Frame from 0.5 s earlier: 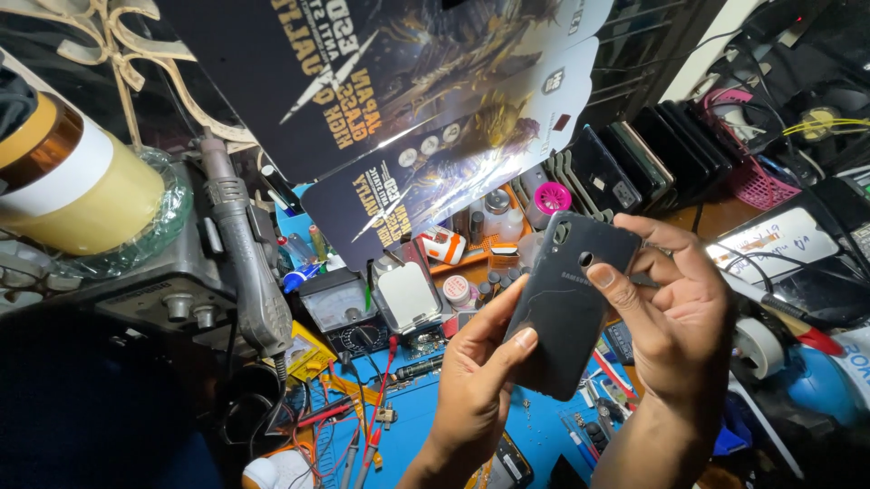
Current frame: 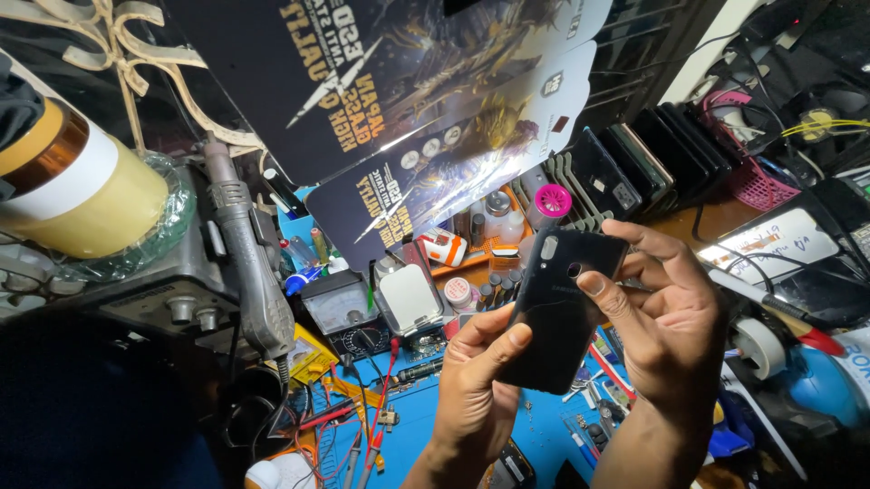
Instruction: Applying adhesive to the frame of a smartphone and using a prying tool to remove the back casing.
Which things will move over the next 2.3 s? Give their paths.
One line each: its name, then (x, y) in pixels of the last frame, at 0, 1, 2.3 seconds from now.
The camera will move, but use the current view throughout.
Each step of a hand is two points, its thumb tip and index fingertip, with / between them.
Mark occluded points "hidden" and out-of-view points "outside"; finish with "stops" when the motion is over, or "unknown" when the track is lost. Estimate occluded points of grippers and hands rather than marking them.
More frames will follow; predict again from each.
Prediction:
left hand: (522, 332)/(517, 306) (558, 352)/(547, 313) (679, 487)/(600, 328)
right hand: (587, 279)/(614, 228) (572, 315)/(602, 205) (645, 262)/(569, 197)

